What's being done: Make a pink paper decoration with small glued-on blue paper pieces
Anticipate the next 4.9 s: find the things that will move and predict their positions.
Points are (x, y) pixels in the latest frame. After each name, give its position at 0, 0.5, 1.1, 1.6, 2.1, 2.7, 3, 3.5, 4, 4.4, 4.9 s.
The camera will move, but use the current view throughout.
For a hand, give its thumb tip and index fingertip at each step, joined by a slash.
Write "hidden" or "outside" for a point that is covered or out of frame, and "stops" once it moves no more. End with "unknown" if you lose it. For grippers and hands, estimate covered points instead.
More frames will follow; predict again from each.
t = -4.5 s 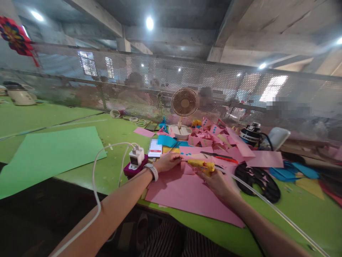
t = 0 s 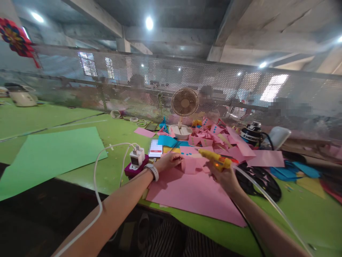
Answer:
yellow hot glue gun: (217, 159) (253, 160) (264, 167) (259, 167) (257, 169) stops
metal tweezers: hidden hidden hidden hidden hidden (171, 139) (199, 142) (206, 149) (200, 150) stops
long translucent glue stick: (275, 205) (316, 196) (337, 202) (324, 196) hidden hidden hidden hidden hidden hidden hidden
right hand: (209, 164)/(208, 165) (244, 164)/(244, 163) (257, 175)/(259, 175) (259, 175)/(262, 178) unknown

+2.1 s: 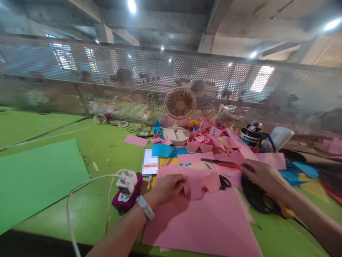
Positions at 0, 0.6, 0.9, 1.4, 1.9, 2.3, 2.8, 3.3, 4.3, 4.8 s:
metal tweezers: hidden (167, 149) (200, 154) (209, 161) (202, 162) (204, 162) stops

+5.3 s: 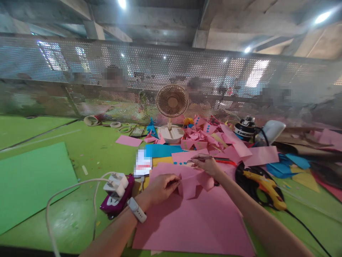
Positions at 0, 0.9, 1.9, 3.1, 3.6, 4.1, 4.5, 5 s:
metal tweezers: (200, 158) (202, 156) (199, 157) (203, 154) (206, 162) (210, 177) stops
small blue paper piece: hidden (185, 163) (185, 163) (186, 159) (184, 171) (186, 184) (187, 179) (185, 181)
left hand: (179, 184)/(181, 186) (179, 183)/(181, 185) (179, 183)/(181, 185) (179, 184)/(181, 185) (179, 184)/(182, 183) (182, 184)/(183, 186) (185, 182)/(184, 186) (187, 189)/(183, 187)
right hand: (193, 160)/(192, 161) (195, 155)/(194, 158) (191, 160)/(190, 160) (195, 154)/(193, 155) (201, 161)/(198, 162) (204, 175)/(200, 174) stops

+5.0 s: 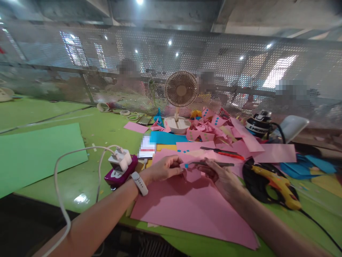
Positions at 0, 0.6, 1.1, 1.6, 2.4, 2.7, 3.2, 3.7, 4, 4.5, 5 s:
folded pink paper strip: (193, 173) (193, 174) (193, 174) (193, 174) (193, 173) (193, 173) (194, 172) (194, 171) (194, 172) (198, 181) (196, 178)
metal tweezers: (213, 164) (213, 165) (212, 165) (213, 165) (214, 165) (213, 165) (215, 165) (216, 165) (218, 165) (217, 178) (213, 184)
small blue paper piece: (186, 166) (186, 168) (185, 167) (185, 167) (186, 168) (185, 168) (187, 166) (186, 165) (186, 166) (190, 176) (188, 173)
left hand: (188, 170)/(184, 169) (188, 171)/(184, 170) (188, 171)/(184, 171) (188, 171)/(184, 171) (188, 170)/(184, 171) (188, 171)/(184, 171) (188, 173)/(183, 169) (187, 167)/(183, 169) (187, 168)/(184, 170) (191, 178)/(187, 179) (191, 174)/(185, 179)
right hand: (206, 160)/(203, 160) (206, 160)/(203, 161) (206, 161)/(203, 161) (206, 161)/(203, 161) (206, 161)/(202, 162) (205, 162)/(201, 163) (206, 161)/(204, 162) (207, 161)/(203, 162) (213, 159)/(207, 160) (201, 171)/(196, 168) (199, 175)/(193, 170)

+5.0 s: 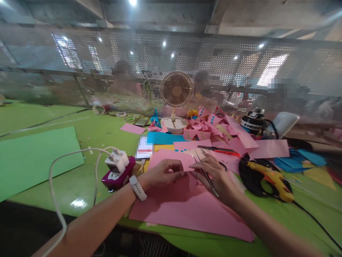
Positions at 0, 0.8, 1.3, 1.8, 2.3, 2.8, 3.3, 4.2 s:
yellow hot glue gun: (273, 178) (273, 178) (273, 178) (275, 178) (279, 177) (256, 155) (188, 170) (188, 176)
metal tweezers: (209, 181) (206, 151) (207, 156) stops
small blue paper piece: (185, 171) (183, 167) (180, 169) (182, 165) (180, 167) (178, 168) hidden hidden
long translucent glue stick: hidden hidden hidden hidden hidden outside (282, 234) (305, 217)
left hand: (188, 173)/(182, 178) (183, 177)/(183, 169) (181, 180)/(182, 171) (181, 176)/(181, 165) (177, 180)/(181, 165) (180, 164)/(182, 154) (204, 179)/(207, 172) (202, 190)/(202, 179)
right hand: (196, 173)/(189, 168) (213, 160)/(204, 156) (208, 161)/(200, 158) (260, 163)/(267, 169) (274, 177)/(275, 178) (235, 165)/(238, 166) (197, 190)/(193, 182) (230, 178)/(223, 184)

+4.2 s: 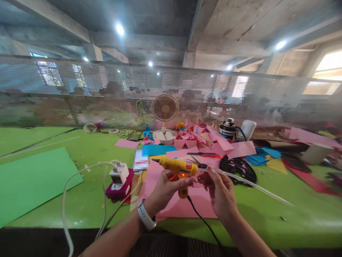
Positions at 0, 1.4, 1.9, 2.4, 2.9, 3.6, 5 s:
yellow hot glue gun: (180, 168) (187, 165) (187, 166) (189, 167) (208, 153) (200, 168) (199, 166)
folded pink paper strip: hidden hidden hidden hidden (187, 176) (182, 176) (179, 158)
small blue paper piece: hidden hidden hidden hidden (173, 172) hidden (177, 157)
long translucent glue stick: (248, 183) (253, 182) (235, 180) (271, 198) (265, 183) (252, 186) (252, 192)
left hand: (191, 181)/(191, 175) (197, 176)/(195, 169) (196, 178)/(195, 163) (197, 179)/(199, 163) (175, 167)/(173, 165) (176, 171)/(174, 173) (176, 162)/(174, 165)
right hand: (208, 170)/(205, 175) (212, 165)/(212, 180) (198, 181)/(191, 170) (191, 184)/(188, 176) (200, 160)/(199, 160) (195, 177)/(192, 175) (193, 175)/(194, 176)

